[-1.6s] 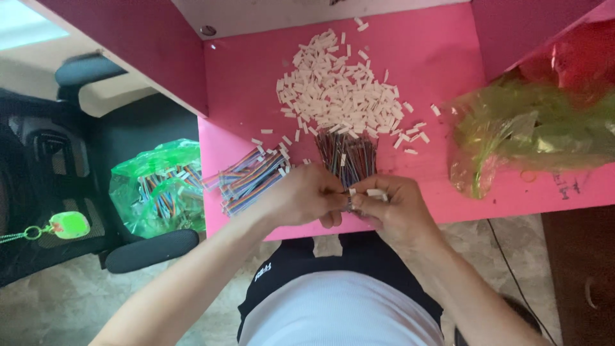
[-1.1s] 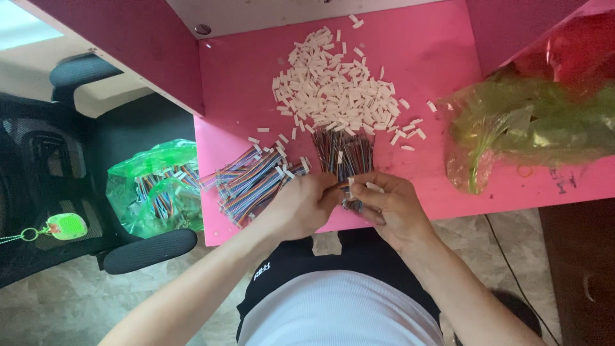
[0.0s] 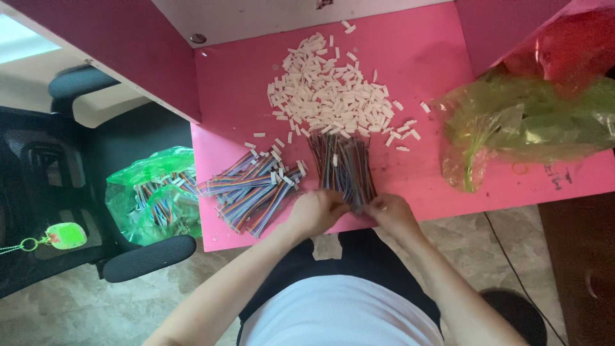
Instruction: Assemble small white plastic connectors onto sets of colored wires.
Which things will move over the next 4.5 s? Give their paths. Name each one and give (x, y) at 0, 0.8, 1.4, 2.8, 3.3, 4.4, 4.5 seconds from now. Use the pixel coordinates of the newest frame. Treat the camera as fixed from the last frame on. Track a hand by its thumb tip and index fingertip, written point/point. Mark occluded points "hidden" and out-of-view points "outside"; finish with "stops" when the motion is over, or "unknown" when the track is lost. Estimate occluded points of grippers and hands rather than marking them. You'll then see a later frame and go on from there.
multicolored wire set: (354, 180) (332, 156) (323, 201) (319, 222) (312, 231) (302, 224) (303, 224)
small white connector: hidden hidden hidden (357, 182) (351, 202) (360, 205) (360, 206)
left hand: (345, 210)/(339, 207) (343, 171)/(356, 172) (335, 161)/(341, 157) (349, 193)/(356, 198) (340, 207)/(348, 212) (343, 215)/(342, 224) (344, 214)/(343, 223)
right hand: (368, 207)/(373, 208) (360, 201)/(357, 210) (359, 200)/(350, 211) (369, 176)/(353, 187) (367, 198)/(356, 194) (376, 204)/(355, 199) (375, 204)/(355, 199)

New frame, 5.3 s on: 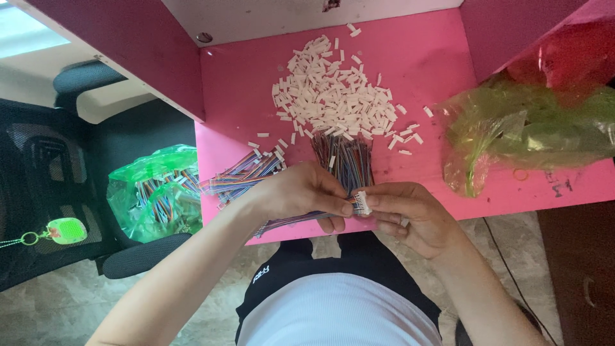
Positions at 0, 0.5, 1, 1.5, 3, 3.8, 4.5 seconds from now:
multicolored wire set: (306, 217) (306, 216) (304, 221) (305, 218) (338, 196) (275, 207) (275, 207)
small white connector: (363, 203) (361, 202) (358, 197) (357, 195) (353, 196) (293, 181) (293, 181)
left hand: (350, 212)/(346, 218) (351, 211)/(344, 218) (346, 207)/(346, 216) (345, 201)/(344, 212) (343, 204)/(337, 216) (351, 209)/(332, 203) (366, 186)/(377, 191)
right hand: (375, 202)/(359, 198) (371, 202)/(362, 198) (361, 203)/(356, 196) (362, 202)/(357, 196) (358, 198)/(353, 196) (388, 188)/(384, 196) (383, 197)/(375, 209)

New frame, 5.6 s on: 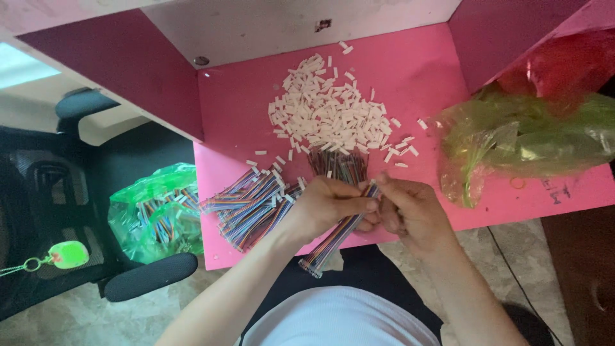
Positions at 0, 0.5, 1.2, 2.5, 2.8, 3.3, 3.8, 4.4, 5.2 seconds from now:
multicolored wire set: (338, 234) (326, 240) (319, 242) (313, 246) (308, 241) (305, 240) (304, 240) (306, 240) (340, 211)
small white connector: (375, 184) (364, 191) (355, 197) (365, 225) (363, 228) (362, 226) (360, 228) (361, 223) (353, 210)
left hand: (371, 203)/(374, 208) (359, 208)/(365, 215) (352, 206)/(359, 215) (353, 232)/(358, 239) (348, 235)/(348, 242) (350, 234)/(345, 242) (350, 236)/(346, 243) (352, 232)/(348, 239) (348, 219)/(339, 231)
right hand: (387, 177)/(383, 206) (374, 182)/(370, 210) (367, 193)/(351, 201) (370, 230)/(352, 218) (375, 227)/(358, 220) (373, 226)/(357, 220) (370, 231)/(358, 222) (367, 226)/(359, 219) (358, 216)/(354, 211)

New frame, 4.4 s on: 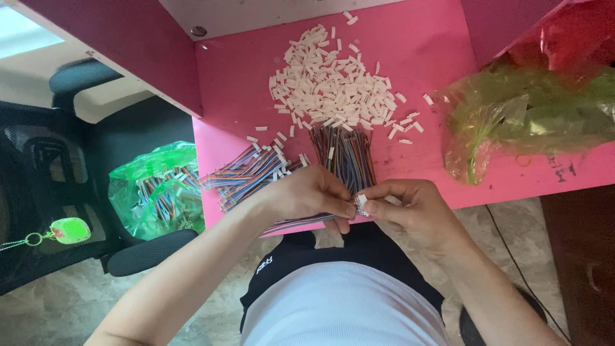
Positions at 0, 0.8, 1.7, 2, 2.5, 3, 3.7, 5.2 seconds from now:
multicolored wire set: (306, 221) (341, 193) (335, 188) (332, 190) (302, 196) (275, 202) (275, 202) hidden
multicolored wire set: hidden hidden hidden hidden hidden (363, 171) (361, 155) (326, 221)
small white connector: (362, 204) (354, 191) (352, 183) (347, 184) (319, 179) (293, 175) (293, 175) hidden
left hand: (353, 213)/(349, 219) (349, 199)/(340, 212) (347, 195)/(343, 205) (342, 197)/(339, 194) (327, 185)/(315, 176) (352, 202)/(344, 199) (363, 184)/(352, 192) (358, 189)/(364, 198)
right hand: (368, 207)/(360, 200) (360, 197)/(355, 192) (358, 189)/(353, 185) (355, 187)/(349, 183) (395, 187)/(388, 188) (370, 192)/(382, 188) (376, 192)/(366, 201) (373, 162)/(354, 176)

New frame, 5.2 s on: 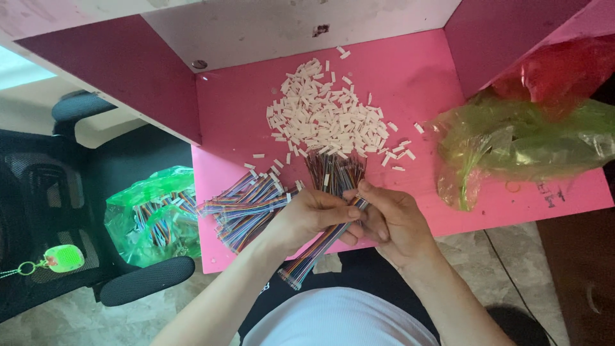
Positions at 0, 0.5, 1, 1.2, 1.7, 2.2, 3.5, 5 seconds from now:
multicolored wire set: (325, 242) (319, 243) (316, 250) (314, 249) (303, 245) (302, 244) (303, 243) (263, 221)
small white connector: (363, 194) (357, 196) (362, 219) (357, 214) (357, 224) (358, 224) (356, 218) (284, 186)
left hand: (355, 211)/(361, 220) (352, 209)/(359, 215) (350, 229)/(358, 232) (347, 222)/(356, 227) (343, 236)/(345, 243) (341, 236)/(341, 244) (343, 229)/(347, 237) (330, 204)/(330, 200)
right hand: (369, 184)/(351, 198) (370, 185)/(347, 196) (369, 212)/(352, 205) (367, 213)/(357, 215) (371, 224)/(356, 221) (371, 222)/(357, 220) (359, 223)/(354, 219) (386, 203)/(386, 210)

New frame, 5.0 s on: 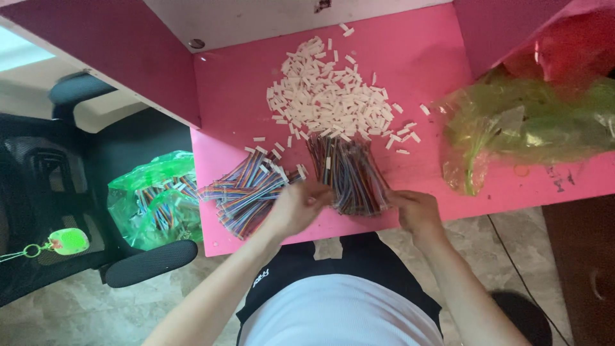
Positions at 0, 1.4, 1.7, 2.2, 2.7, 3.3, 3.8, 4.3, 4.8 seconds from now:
multicolored wire set: (371, 178) (334, 237) (330, 240) (324, 237) (320, 236) (315, 232) (306, 241) (307, 244) (307, 248)
small white connector: hidden (362, 184) (363, 187) (359, 188) (357, 186) (357, 187) (352, 206) (358, 217) (364, 228)
left hand: (330, 195)/(330, 190) (360, 209)/(366, 213) (356, 212)/(362, 216) (352, 200)/(362, 204) (350, 199)/(359, 205) (349, 200)/(356, 202) (342, 216)/(348, 222) (346, 226)/(351, 232) (347, 237)/(351, 242)
right hand: (388, 194)/(387, 201) (381, 178)/(379, 208) (370, 179)/(363, 205) (371, 176)/(365, 198) (373, 179)/(380, 212) (378, 185)/(371, 206) (376, 206)/(360, 196) (357, 239)/(352, 232) (364, 235)/(344, 220)

